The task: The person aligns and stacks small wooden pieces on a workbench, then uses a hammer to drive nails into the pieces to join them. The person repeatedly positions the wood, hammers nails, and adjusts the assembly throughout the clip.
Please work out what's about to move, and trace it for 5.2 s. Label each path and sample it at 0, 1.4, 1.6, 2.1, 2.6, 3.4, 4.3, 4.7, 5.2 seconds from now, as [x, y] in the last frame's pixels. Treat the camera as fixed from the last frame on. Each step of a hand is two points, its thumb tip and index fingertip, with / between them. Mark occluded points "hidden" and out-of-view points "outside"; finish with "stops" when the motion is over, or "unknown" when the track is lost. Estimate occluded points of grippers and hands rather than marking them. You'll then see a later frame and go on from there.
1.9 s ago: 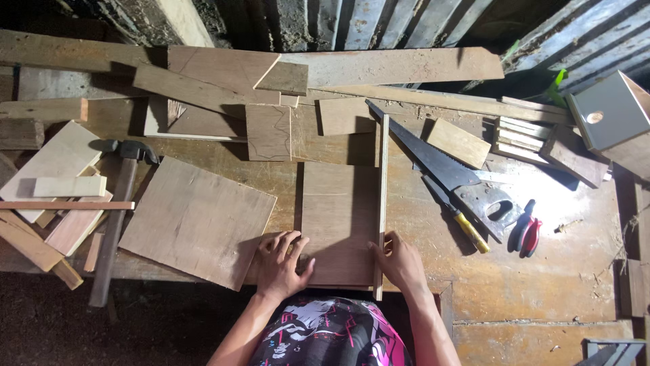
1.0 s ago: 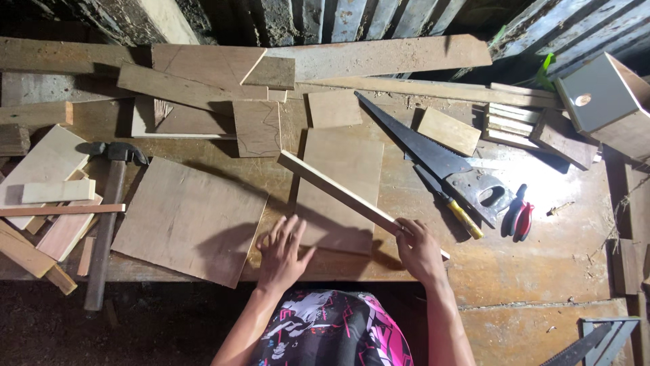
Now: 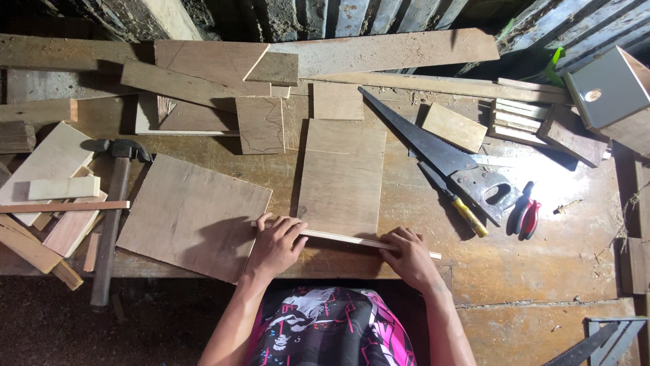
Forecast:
long narrow wooden strip: [345, 239] [343, 239] [343, 239] [340, 238] [336, 236] [420, 181] [423, 188] stops
short pale plywood strip: [64, 188] [64, 188] [64, 188] [64, 188] [64, 188] [58, 178] [335, 232] [335, 235] [337, 236]
left hand: [306, 239]/[304, 226] [303, 242]/[299, 223] [302, 241]/[300, 223] [300, 240]/[296, 225] [282, 225]/[274, 216] [106, 175]/[73, 174] [310, 230]/[315, 223] [310, 234]/[314, 222] [311, 239]/[315, 227]
right hand: [382, 252]/[382, 241] [374, 250]/[376, 235] [370, 251]/[373, 235] [364, 248]/[374, 232] [370, 245]/[379, 234] [405, 214]/[417, 204] [360, 243]/[363, 226] [362, 246]/[363, 235] [364, 246]/[366, 234]

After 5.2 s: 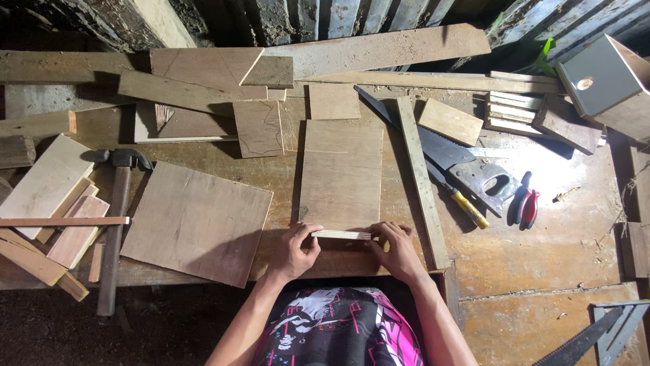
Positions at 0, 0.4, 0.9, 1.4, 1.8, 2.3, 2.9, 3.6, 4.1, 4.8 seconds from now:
rectangular plywood panel with a scored line: [341, 177] [341, 177] [341, 177] [341, 177] [341, 177] [341, 177] [341, 177] [354, 184] [362, 223] [340, 253]
short pale plywood strip: [341, 235] [343, 234] [345, 234] [345, 234] [345, 234] [345, 234] [345, 234] [357, 219] [371, 225] [358, 215]
left hand: [315, 239]/[319, 227] [315, 242]/[312, 221] [324, 252]/[296, 221] [325, 252]/[309, 220] [333, 249]/[324, 222] [327, 251]/[300, 216] [322, 247]/[295, 215] [324, 245]/[331, 219] [333, 247]/[334, 218] [308, 216]/[320, 228]
right hand: [368, 243]/[369, 231] [368, 247]/[374, 222] [357, 258]/[382, 222] [364, 253]/[386, 219] [363, 249]/[373, 220] [361, 252]/[370, 221] [358, 251]/[382, 215] [386, 247]/[396, 216] [405, 238]/[417, 227] [374, 232]/[378, 218]

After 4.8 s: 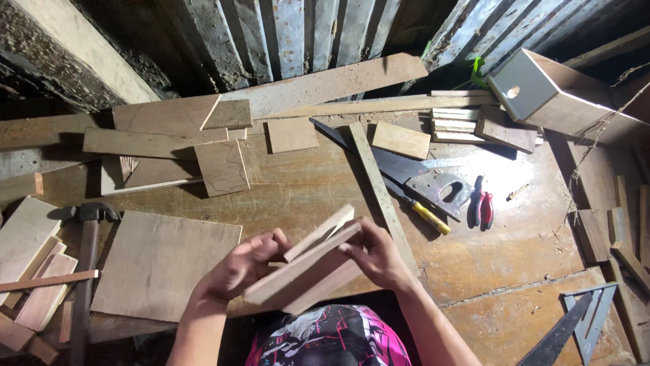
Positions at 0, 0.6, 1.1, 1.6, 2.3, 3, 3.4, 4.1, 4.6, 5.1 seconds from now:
rectangular plywood panel with a scored line: [310, 272] [356, 174] [350, 170] [317, 180] [319, 182] [300, 193] [309, 189] [316, 193] [309, 207] [311, 201]
short pale plywood strip: [319, 233] [224, 241] [295, 250] [303, 244] [313, 235] [313, 253] [313, 250] [297, 267] [302, 265] [316, 257]
left hand: [270, 240]/[286, 250] [237, 255]/[237, 238] [313, 261]/[311, 257] [306, 242]/[316, 237] [291, 232]/[268, 222] [298, 248]/[274, 233] [300, 262]/[274, 228] [301, 272]/[292, 262] [290, 269]/[285, 269] [289, 268]/[278, 256]
right hand: [338, 248]/[340, 234] [422, 183]/[420, 185] [336, 215]/[336, 212] [307, 230]/[290, 234] [347, 228]/[361, 219] [342, 232]/[344, 215] [348, 224]/[348, 215] [296, 254]/[285, 235] [343, 238]/[350, 222] [349, 257]/[349, 237]

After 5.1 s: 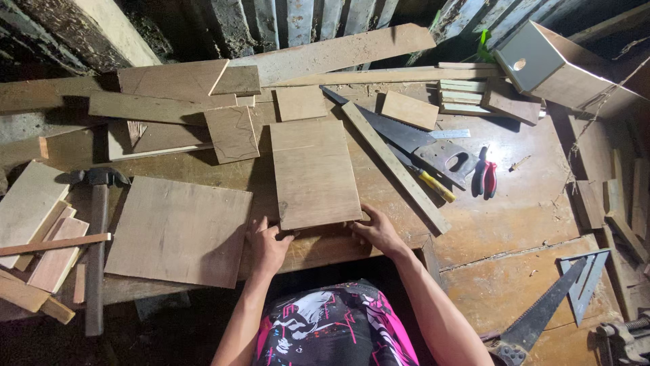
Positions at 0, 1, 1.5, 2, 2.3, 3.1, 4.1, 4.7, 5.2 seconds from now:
left hand: [293, 239]/[282, 228] [298, 233]/[290, 211] [299, 238]/[290, 212] [300, 236]/[290, 212] [298, 234]/[289, 212] [298, 237]/[290, 211] [293, 231]/[288, 212] [293, 232]/[289, 219] [297, 215]/[293, 210]
right hand: [352, 227]/[352, 209] [347, 227]/[343, 221] [351, 221]/[345, 221] [352, 221]/[344, 223] [351, 221]/[345, 224] [348, 231]/[345, 221] [346, 228]/[342, 223] [348, 220]/[343, 222] [392, 199]/[399, 191]

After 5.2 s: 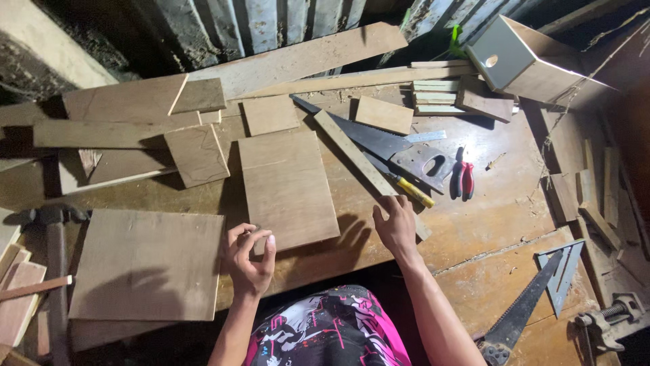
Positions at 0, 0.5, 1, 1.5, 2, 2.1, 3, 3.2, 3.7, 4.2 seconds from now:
light tan rectangular wood block: [384, 115] [392, 111] [384, 110] [365, 101] [350, 97] stops
small metal nail: hidden hidden hidden hidden hidden hidden [401, 166] [393, 210] [376, 247] [240, 261]
left hand: [274, 237]/[270, 232] [387, 122]/[384, 98] [383, 115]/[376, 79] [370, 116]/[355, 84] [398, 121]/[397, 129] [400, 121]/[397, 127] [400, 166]/[401, 171] [388, 211]/[388, 214] [371, 247]/[372, 246] [246, 264]/[251, 264]
right hand: [375, 208]/[381, 199] [387, 196]/[400, 179] [413, 184]/[419, 173] [423, 151]/[425, 148] [403, 170]/[407, 167] [406, 176]/[409, 173] [435, 227]/[433, 227] [421, 238]/[417, 236] [384, 239]/[377, 242] [244, 259]/[243, 255]

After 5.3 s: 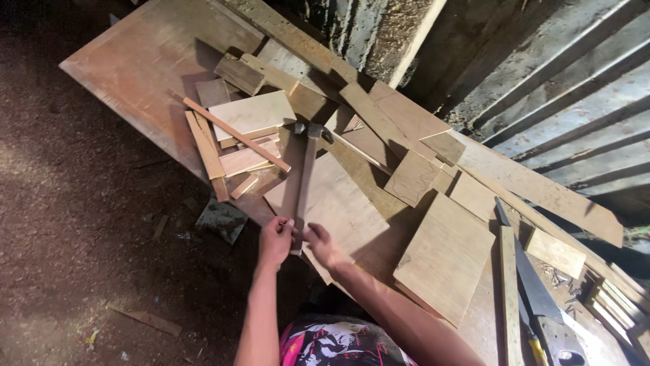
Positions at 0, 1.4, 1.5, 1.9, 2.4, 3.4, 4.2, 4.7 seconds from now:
claw hammer: [305, 178] [544, 357] outside outside outside outside outside outside
small metal nail: hidden [404, 260] [402, 267] [412, 271] [434, 299] [428, 302] stops
left hand: [292, 221]/[292, 223] [405, 261]/[404, 257] [404, 268]/[403, 264] [410, 274]/[412, 270] [435, 301]/[433, 296] [430, 304]/[430, 303] [428, 304]/[431, 304] [429, 303]/[432, 299]
right hand: [306, 226]/[308, 220] outside outside outside outside outside outside outside

